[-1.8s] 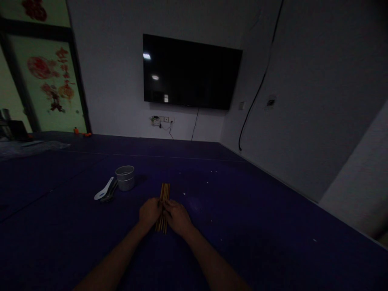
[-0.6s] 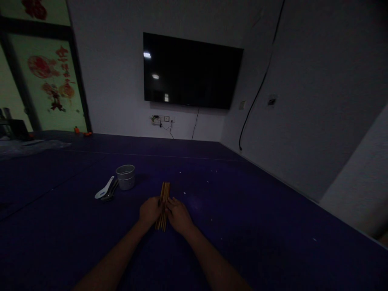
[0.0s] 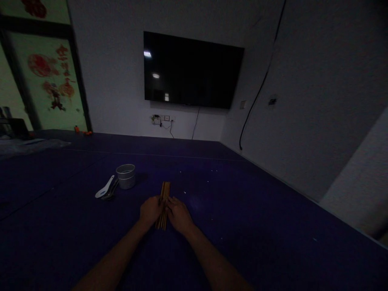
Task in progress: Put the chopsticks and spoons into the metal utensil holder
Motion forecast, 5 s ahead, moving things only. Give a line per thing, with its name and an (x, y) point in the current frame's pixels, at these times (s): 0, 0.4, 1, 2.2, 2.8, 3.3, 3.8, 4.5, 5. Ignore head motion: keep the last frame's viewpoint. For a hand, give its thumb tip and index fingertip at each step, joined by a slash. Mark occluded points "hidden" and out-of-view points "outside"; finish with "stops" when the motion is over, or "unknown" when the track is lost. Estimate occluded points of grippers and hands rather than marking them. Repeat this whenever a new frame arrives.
left hand: (164, 201)/(163, 202) (164, 201)/(163, 201) (164, 201)/(163, 202) (165, 201)/(162, 203) (165, 189)/(163, 200) (159, 196)/(155, 204) (159, 197)/(157, 199) (157, 195)/(157, 197) (160, 198)/(161, 196)
right hand: (167, 209)/(163, 202) (167, 209)/(163, 205) (168, 210)/(165, 207) (176, 210)/(174, 212) (164, 203)/(160, 207) (168, 213)/(158, 209) (168, 213)/(158, 210) (168, 213)/(158, 210) (166, 212)/(158, 205)

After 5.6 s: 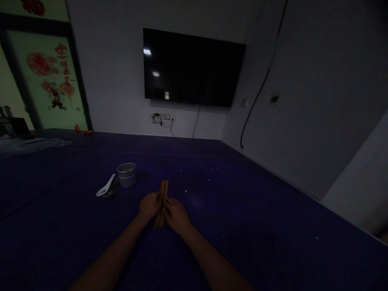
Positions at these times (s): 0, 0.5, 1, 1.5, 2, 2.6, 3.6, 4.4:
white ceramic soup spoon: (106, 187) (106, 187) (106, 187) (106, 187) (106, 187) (108, 184) (152, 177) (175, 202)
left hand: (161, 197)/(162, 198) (165, 197)/(162, 197) (164, 198)/(161, 197) (163, 198)/(162, 196) (163, 197)/(162, 195) (102, 187)/(98, 188) (136, 182)/(135, 183) (163, 194)/(159, 188)
right hand: (164, 210)/(160, 202) (165, 211)/(161, 201) (165, 211)/(161, 201) (165, 211)/(160, 202) (165, 211)/(159, 204) (171, 201)/(166, 200) (179, 188)/(171, 197) (173, 200)/(173, 195)

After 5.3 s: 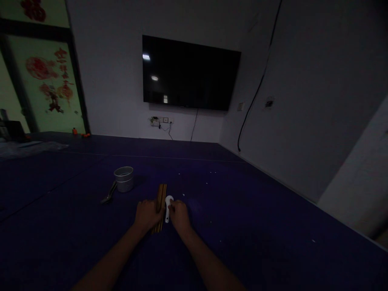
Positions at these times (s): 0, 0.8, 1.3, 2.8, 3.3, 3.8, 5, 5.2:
shiny metal spoon: (110, 193) (110, 193) (110, 193) (111, 191) (111, 192) (95, 181) (187, 194) (181, 195)
left hand: (165, 208)/(158, 208) (166, 207)/(158, 207) (165, 208)/(158, 208) (114, 194)/(105, 200) (115, 196)/(106, 199) (100, 185)/(91, 188) (171, 211)/(170, 202) (176, 220)/(173, 215)
right hand: (171, 207)/(169, 201) (168, 208)/(169, 198) (170, 208)/(169, 198) (168, 206)/(165, 204) (168, 206)/(164, 204) (168, 205)/(165, 203) (180, 193)/(178, 200) (180, 192)/(176, 202)

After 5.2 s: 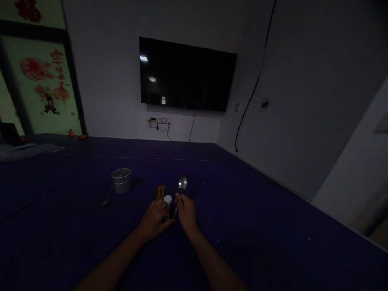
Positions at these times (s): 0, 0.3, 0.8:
left hand: (174, 221)/(171, 216) (172, 215)/(173, 219) (170, 211)/(168, 214)
right hand: (178, 193)/(175, 203) (173, 198)/(171, 206) (176, 207)/(175, 203)

